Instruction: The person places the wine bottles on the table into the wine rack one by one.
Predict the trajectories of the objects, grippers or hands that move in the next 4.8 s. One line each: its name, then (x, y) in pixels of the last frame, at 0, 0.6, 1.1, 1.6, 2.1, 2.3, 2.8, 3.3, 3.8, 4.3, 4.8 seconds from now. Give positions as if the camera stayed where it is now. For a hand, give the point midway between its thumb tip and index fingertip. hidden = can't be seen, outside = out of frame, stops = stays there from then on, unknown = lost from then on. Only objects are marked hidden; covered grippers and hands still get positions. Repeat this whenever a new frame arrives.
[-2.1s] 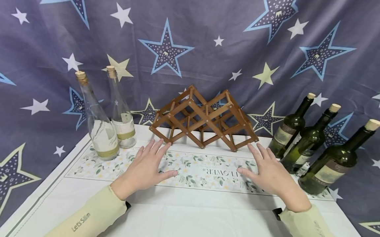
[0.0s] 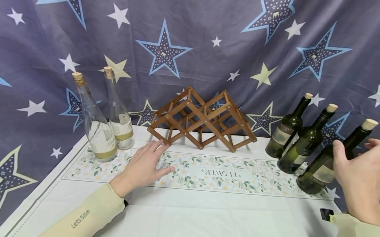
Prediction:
dark green wine bottle with cork: (328, 165) (330, 165) (328, 165) (327, 164) (319, 160) (312, 157) (297, 152) (279, 149) (264, 149) (249, 149) (233, 151)
left hand: (167, 156) (168, 157) (168, 156) (169, 156) (168, 154) (168, 154) (169, 154) (173, 153) (179, 155) (185, 155) (192, 156)
right hand: (352, 141) (348, 143) (349, 144) (345, 141) (335, 139) (327, 137) (311, 134) (295, 132) (281, 133) (266, 133) (252, 134)

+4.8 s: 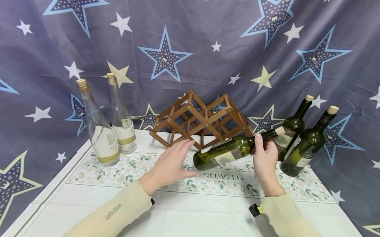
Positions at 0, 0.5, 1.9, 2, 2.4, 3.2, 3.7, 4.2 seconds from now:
dark green wine bottle with cork: (232, 151) (220, 150) (211, 152) (210, 152) (209, 152) (204, 151) (204, 153) (205, 156)
left hand: (192, 156) (193, 155) (188, 155) (188, 155) (187, 155) (184, 153) (183, 154) (183, 156)
right hand: (251, 135) (240, 136) (229, 142) (229, 142) (228, 145) (226, 148) (224, 149) (221, 153)

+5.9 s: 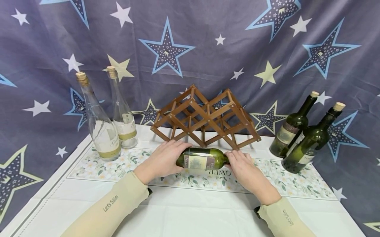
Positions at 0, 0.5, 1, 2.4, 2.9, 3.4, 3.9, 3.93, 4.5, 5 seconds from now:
dark green wine bottle with cork: (205, 159) (206, 158) (207, 157) (227, 157) (236, 158) (245, 159) (254, 159) (255, 159) (262, 159) (264, 158)
right hand: (220, 160) (221, 160) (222, 161) (243, 167) (252, 169) (260, 171) (269, 172) (269, 172) (276, 173) (277, 174)

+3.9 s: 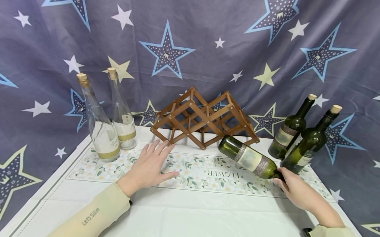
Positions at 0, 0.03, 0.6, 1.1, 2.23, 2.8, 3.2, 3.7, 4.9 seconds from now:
dark green wine bottle with cork: (253, 161) (254, 161) (260, 160) (262, 159) (257, 157) (252, 156) (246, 151) (243, 148) (241, 143)
right hand: (267, 173) (268, 173) (275, 175) (276, 175) (269, 174) (258, 180) (249, 177) (244, 173) (239, 164)

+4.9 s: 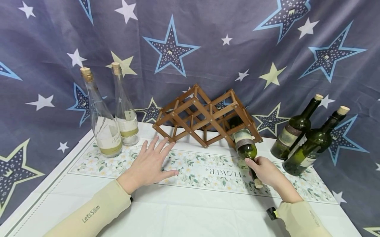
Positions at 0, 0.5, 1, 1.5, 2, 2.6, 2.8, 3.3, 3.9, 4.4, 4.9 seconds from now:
right hand: (242, 163) (242, 160) (241, 157) (240, 154) (240, 153) (240, 152) (240, 151) (243, 151) (255, 148) (269, 146) (287, 145)

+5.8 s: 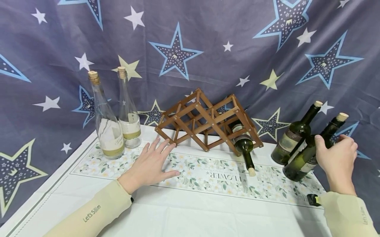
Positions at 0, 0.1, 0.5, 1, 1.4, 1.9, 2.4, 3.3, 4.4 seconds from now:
dark green wine bottle with cork: (311, 152) (311, 152) (310, 152) (310, 152) (310, 153) (310, 150) (308, 144) (294, 130) (266, 134)
right hand: (325, 137) (325, 135) (322, 134) (320, 136) (320, 137) (323, 134) (323, 126) (312, 114) (282, 123)

